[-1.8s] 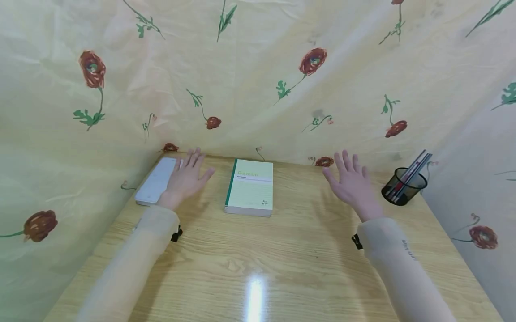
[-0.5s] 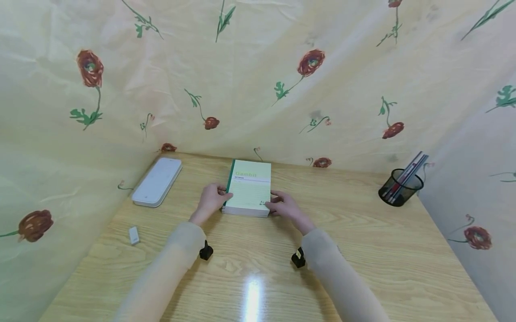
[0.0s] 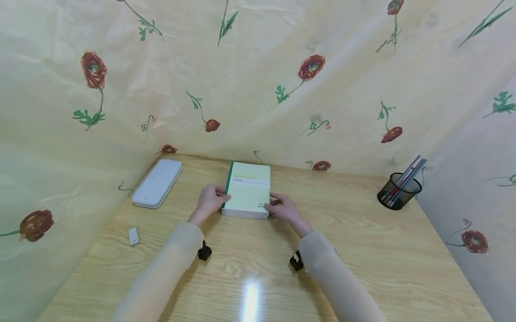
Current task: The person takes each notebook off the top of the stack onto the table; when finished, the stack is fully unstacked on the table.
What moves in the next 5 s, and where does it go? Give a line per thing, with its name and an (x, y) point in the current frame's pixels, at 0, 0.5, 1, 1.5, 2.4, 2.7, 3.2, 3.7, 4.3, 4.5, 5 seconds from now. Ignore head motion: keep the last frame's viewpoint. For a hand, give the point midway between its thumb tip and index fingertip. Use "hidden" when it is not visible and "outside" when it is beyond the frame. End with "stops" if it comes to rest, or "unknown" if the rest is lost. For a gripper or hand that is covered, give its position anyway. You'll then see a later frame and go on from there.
light green notebook: (248, 187) (241, 187) (212, 184) (200, 188) stops
left hand: (235, 194) (223, 193) (198, 192) (187, 197) (190, 201) (190, 199) (190, 199) (227, 193) (235, 200) stops

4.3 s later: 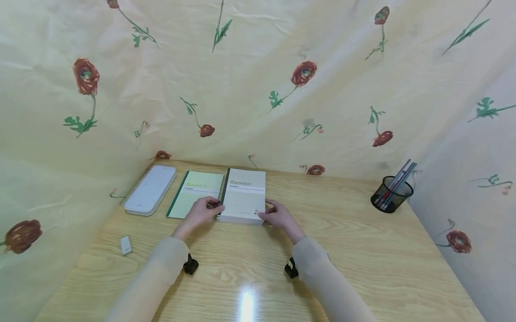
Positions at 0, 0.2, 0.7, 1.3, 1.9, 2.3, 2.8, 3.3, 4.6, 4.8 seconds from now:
gray notebook: (243, 193) (243, 193) (244, 193) (249, 193) (282, 193) (290, 199) stops
right hand: (270, 207) (270, 207) (268, 208) (274, 208) (308, 206) (316, 212) (315, 215) (316, 217) (266, 208) (266, 209)

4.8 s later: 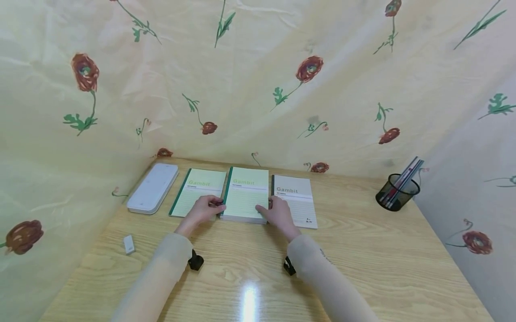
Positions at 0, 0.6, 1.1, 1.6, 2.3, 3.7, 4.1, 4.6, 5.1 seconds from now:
light green notebook: (247, 192) (247, 193) (247, 193) (251, 194) (261, 195) (330, 201) (340, 207) stops
right hand: (269, 208) (270, 207) (271, 207) (275, 205) (287, 201) (357, 210) (368, 216) (372, 218) (371, 221)

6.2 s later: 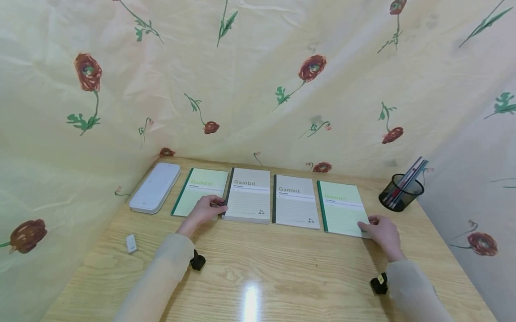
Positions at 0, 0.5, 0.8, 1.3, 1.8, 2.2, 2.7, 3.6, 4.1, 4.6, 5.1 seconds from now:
gray notebook: (248, 193) (248, 193) (248, 193) (248, 193) (248, 193) (248, 193) (248, 193) (250, 193) (253, 194) (267, 195) (292, 198)
right hand: (373, 221) (375, 217) (369, 209) (337, 193) (299, 190) (277, 195) (272, 196) (273, 194) (277, 193) (291, 187) (317, 191)

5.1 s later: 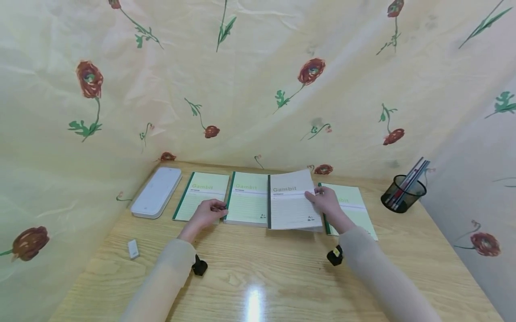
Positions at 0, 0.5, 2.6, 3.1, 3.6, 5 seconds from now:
gray notebook: (293, 200) (320, 210) hidden hidden (370, 283) (369, 282)
right hand: (318, 193) (347, 203) unknown

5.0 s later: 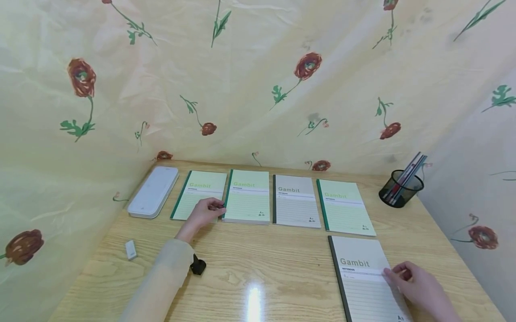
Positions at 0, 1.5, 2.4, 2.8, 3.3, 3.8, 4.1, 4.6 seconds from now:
right hand: (396, 273) (347, 226) (306, 202) (290, 197) (276, 194) stops

